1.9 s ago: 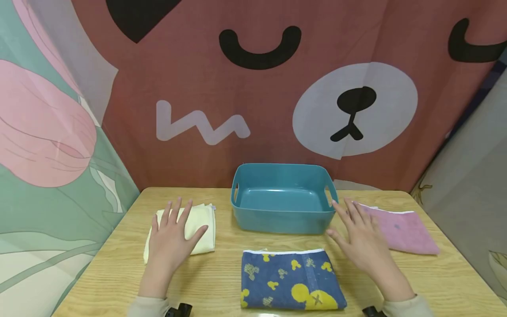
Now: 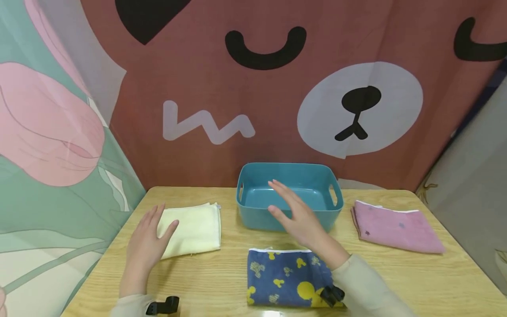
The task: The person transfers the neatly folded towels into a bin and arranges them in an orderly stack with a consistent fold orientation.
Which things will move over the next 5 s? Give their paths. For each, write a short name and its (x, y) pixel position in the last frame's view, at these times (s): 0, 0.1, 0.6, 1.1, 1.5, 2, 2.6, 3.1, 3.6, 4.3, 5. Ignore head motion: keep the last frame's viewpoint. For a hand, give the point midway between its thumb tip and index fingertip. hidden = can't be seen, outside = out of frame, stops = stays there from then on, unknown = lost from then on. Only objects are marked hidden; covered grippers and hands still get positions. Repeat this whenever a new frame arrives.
left hand: (171, 214) (171, 214) (167, 215) (165, 214) (170, 209) (165, 214) (160, 222) (159, 228) (160, 231) (162, 237) (163, 237)
right hand: (272, 197) (266, 196) (240, 190) (217, 191) (210, 192) (207, 198) (208, 206) (212, 213) (214, 220) (215, 232) (213, 237)

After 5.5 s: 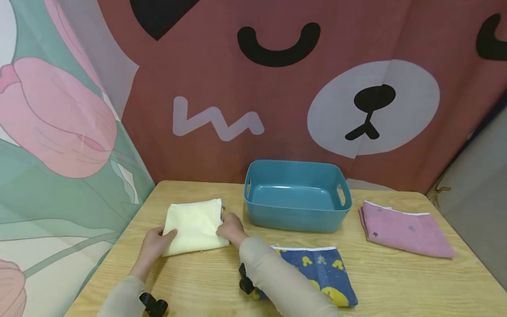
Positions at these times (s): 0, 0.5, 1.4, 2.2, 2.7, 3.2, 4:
pale yellow folded towel: (195, 227) (193, 229) (188, 230) (190, 234) (195, 236) (208, 240) (232, 246)
left hand: (173, 231) (171, 231) (166, 231) (167, 231) (172, 233) (182, 236) (204, 244)

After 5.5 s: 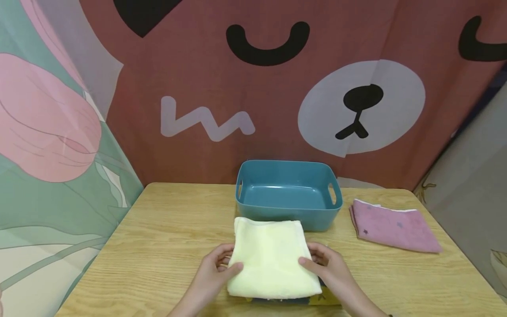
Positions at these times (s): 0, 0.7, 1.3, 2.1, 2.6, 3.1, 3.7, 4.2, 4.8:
pale yellow folded towel: (273, 260) (286, 264) (291, 259) (293, 236) (292, 224) (293, 209) (291, 196) (289, 189) (288, 181)
left hand: (243, 256) (255, 260) (256, 256) (258, 235) (258, 221) (260, 206) (263, 191) (262, 185) (262, 178)
right hand: (301, 251) (316, 256) (322, 250) (326, 229) (327, 220) (327, 206) (321, 191) (318, 183) (315, 176)

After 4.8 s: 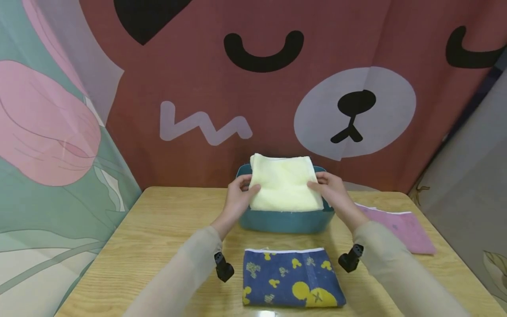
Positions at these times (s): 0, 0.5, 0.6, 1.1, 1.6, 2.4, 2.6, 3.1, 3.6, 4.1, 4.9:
pale yellow folded towel: (284, 183) (283, 182) (283, 182) (282, 186) (282, 188) (280, 200) stops
left hand: (259, 181) (259, 180) (259, 180) (258, 183) (258, 187) (259, 186) (260, 185) (265, 187) (264, 198) (260, 210) (251, 233)
right hand: (311, 178) (310, 177) (311, 178) (309, 183) (309, 187) (310, 186) (310, 186) (311, 190) (314, 198) (316, 211) (324, 231)

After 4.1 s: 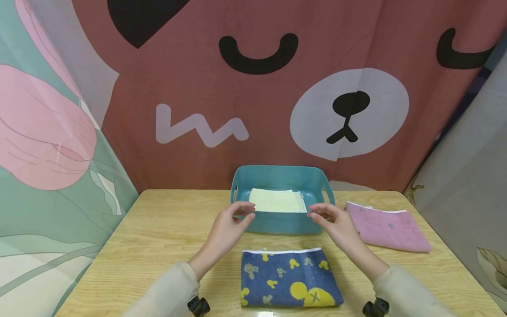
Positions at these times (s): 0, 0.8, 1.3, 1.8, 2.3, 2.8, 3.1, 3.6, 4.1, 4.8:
left hand: (257, 211) (248, 234) (247, 247) (245, 257) (247, 266) (247, 269) (249, 270) (250, 272) (253, 275) (253, 278)
right hand: (312, 211) (321, 230) (326, 240) (331, 252) (334, 264) (335, 271) (332, 270) (329, 269) stops

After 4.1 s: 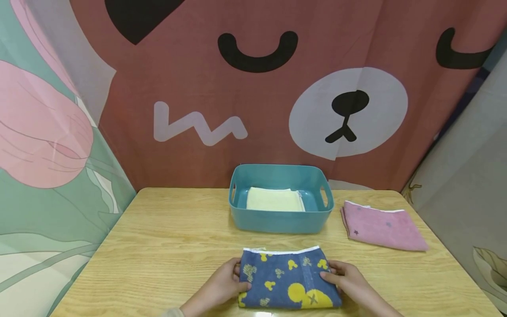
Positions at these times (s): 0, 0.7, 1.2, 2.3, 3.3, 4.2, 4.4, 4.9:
blue towel with yellow pattern: (288, 278) (288, 279) (282, 274) (289, 254) (290, 244) (290, 232) (290, 230) (286, 224)
left hand: (251, 274) (251, 277) (248, 271) (253, 249) (252, 240) (251, 230) (251, 227) (248, 221)
right hand: (326, 269) (325, 271) (322, 269) (328, 246) (331, 235) (332, 224) (332, 222) (329, 216)

